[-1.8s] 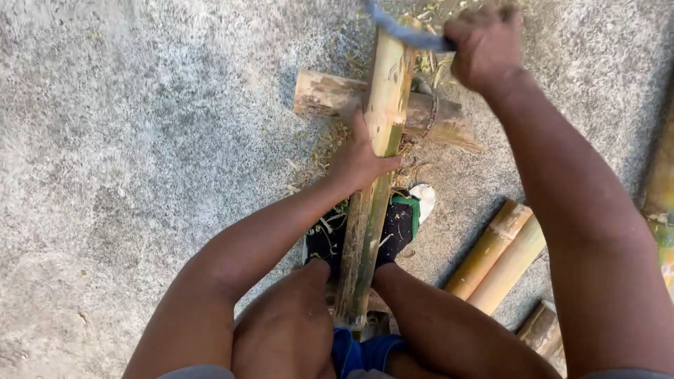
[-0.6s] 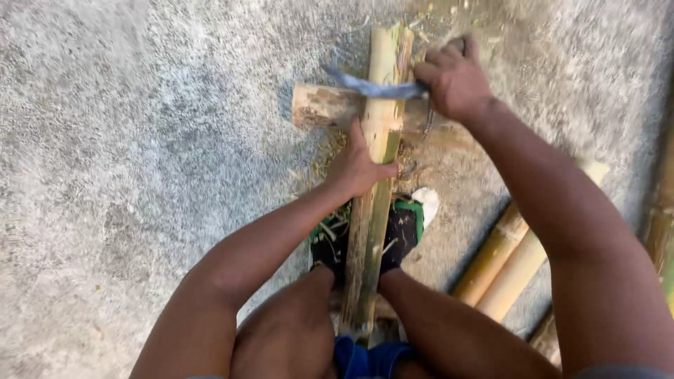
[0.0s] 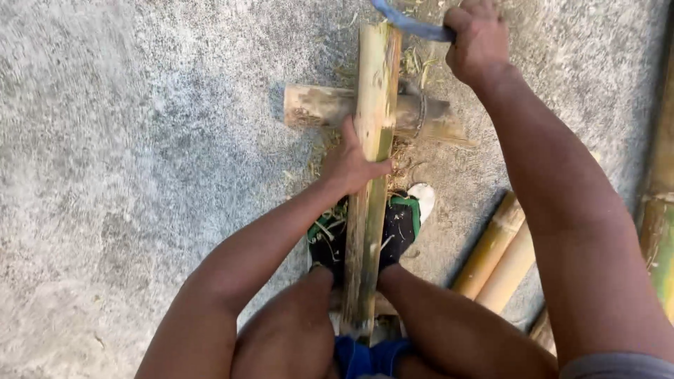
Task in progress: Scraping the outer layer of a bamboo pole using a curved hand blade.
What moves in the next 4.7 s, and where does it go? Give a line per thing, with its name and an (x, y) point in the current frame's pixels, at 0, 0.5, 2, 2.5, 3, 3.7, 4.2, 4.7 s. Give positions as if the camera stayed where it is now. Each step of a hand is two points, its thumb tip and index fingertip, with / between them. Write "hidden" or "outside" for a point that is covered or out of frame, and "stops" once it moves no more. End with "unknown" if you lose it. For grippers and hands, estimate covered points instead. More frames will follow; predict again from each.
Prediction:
curved hand blade: (427, 32) (408, 65) (383, 87) (383, 92) (379, 89) (447, 22) (399, 79) (396, 81)
right hand: (464, 28)/(454, 29) (445, 60)/(438, 73) (414, 66)/(419, 75) (424, 60)/(426, 62) (410, 65)/(411, 64) (484, 24)/(484, 21) (444, 50)/(451, 50) (428, 72)/(427, 76)

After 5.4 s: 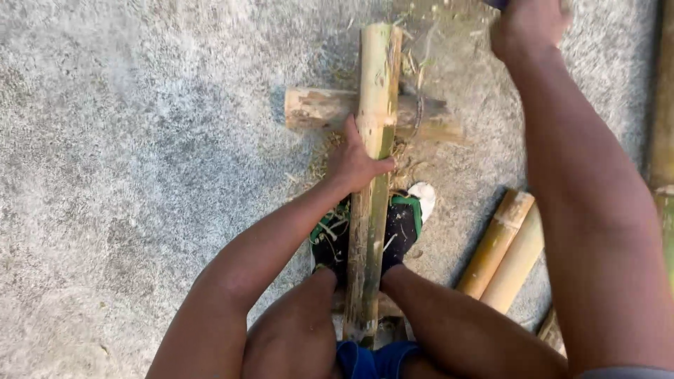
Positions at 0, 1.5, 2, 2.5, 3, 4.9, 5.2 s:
curved hand blade: (493, 3) (410, 32) (408, 26) (407, 32) (400, 103) (385, 79) (390, 124)
left hand: (394, 161)/(347, 113) (356, 22)/(352, 6) unknown
right hand: (514, 20)/(510, 10) (426, 45)/(434, 61) (418, 34)/(420, 48) (419, 44)/(422, 60) (413, 111)/(414, 124) (406, 84)/(411, 98) (407, 138)/(408, 150)

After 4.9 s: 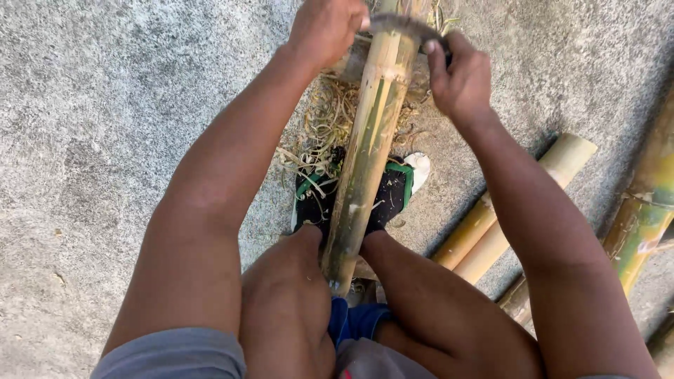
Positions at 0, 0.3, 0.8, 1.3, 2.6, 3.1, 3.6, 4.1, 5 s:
curved hand blade: (413, 28) (408, 82) (378, 171) (408, 76) (378, 203) (424, 31) (427, 26) (419, 58) (461, 7)
right hand: (436, 36)/(436, 55) (424, 99)/(422, 113) (395, 180)/(394, 182) (423, 95)/(421, 109) (394, 212)/(392, 211) (446, 48)/(443, 61) (434, 59)/(442, 48) (457, 48)/(455, 52) (499, 17)/(496, 29)

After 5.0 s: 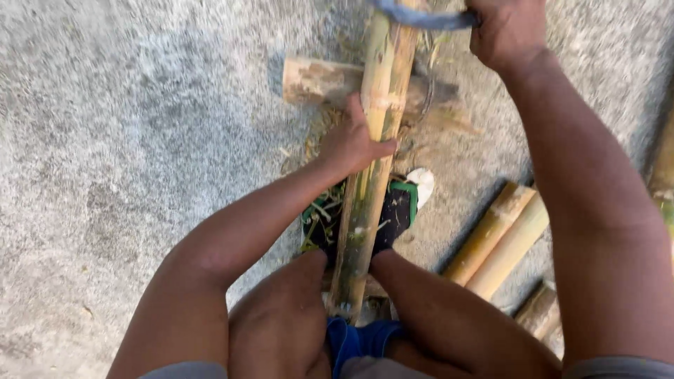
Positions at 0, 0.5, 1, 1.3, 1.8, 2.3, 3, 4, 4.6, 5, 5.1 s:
curved hand blade: (437, 22) (408, 72) (409, 84) (409, 92) (448, 20) (421, 56) outside (487, 24) (421, 3) stops
partly scraped bamboo pole: (372, 160) (374, 164) (368, 163) (373, 172) (372, 161) (370, 171) (367, 175) (365, 168) stops
left hand: (397, 150)/(355, 98) (399, 149)/(356, 98) (397, 147)/(362, 105) (399, 156)/(357, 103) (396, 152)/(356, 103) (395, 151)/(359, 106) (393, 152)/(356, 105) (386, 89)/(366, 45) unknown
right hand: (474, 27)/(473, 38) outside/(490, 12) (514, 16)/(512, 30) (461, 58)/(461, 65) (469, 34)/(467, 42) (455, 33)/(456, 46) (529, 0)/(518, 5) (486, 52)/(495, 44) (434, 22)/(437, 40) stops

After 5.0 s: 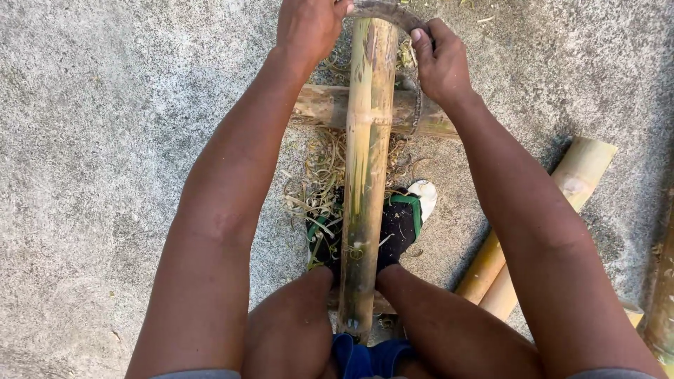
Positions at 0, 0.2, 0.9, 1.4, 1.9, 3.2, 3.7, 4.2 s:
curved hand blade: (401, 18) (401, 17) (394, 48) (390, 118) (392, 108) (383, 176) (379, 209) (380, 129)
left hand: outside/(340, 1) outside/(340, 1) (336, 36)/(335, 45) (333, 108)/(341, 108) (337, 97)/(338, 103) (340, 162)/(338, 169) (334, 217)/(332, 222) (333, 127)/(330, 131)
right hand: (413, 31)/(417, 48) (413, 29)/(418, 44) (410, 60)/(413, 76) (405, 130)/(412, 143) (408, 122)/(407, 124) (399, 188)/(403, 194) (398, 217)/(403, 222) (400, 140)/(408, 148)

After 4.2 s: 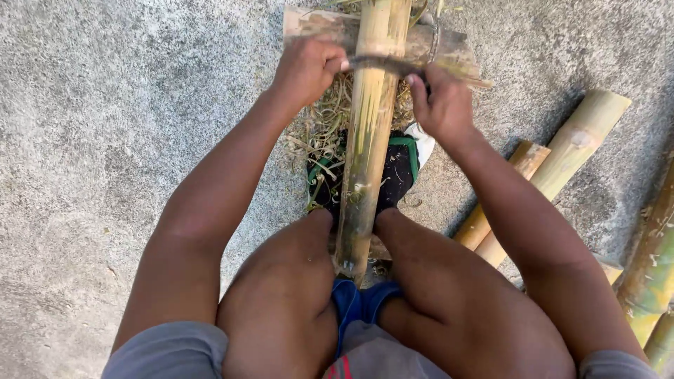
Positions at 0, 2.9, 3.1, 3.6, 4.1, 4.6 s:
curved hand blade: (393, 65) outside (418, 38) (406, 81) outside (403, 90)
left hand: (342, 61)/(339, 67) outside (377, 18)/(374, 28) (358, 69)/(355, 81) outside (356, 83)/(351, 94)
right hand: (413, 76)/(421, 88) outside/(434, 9) (432, 55)/(425, 73) (427, 92)/(422, 100) outside (422, 101)/(419, 111)

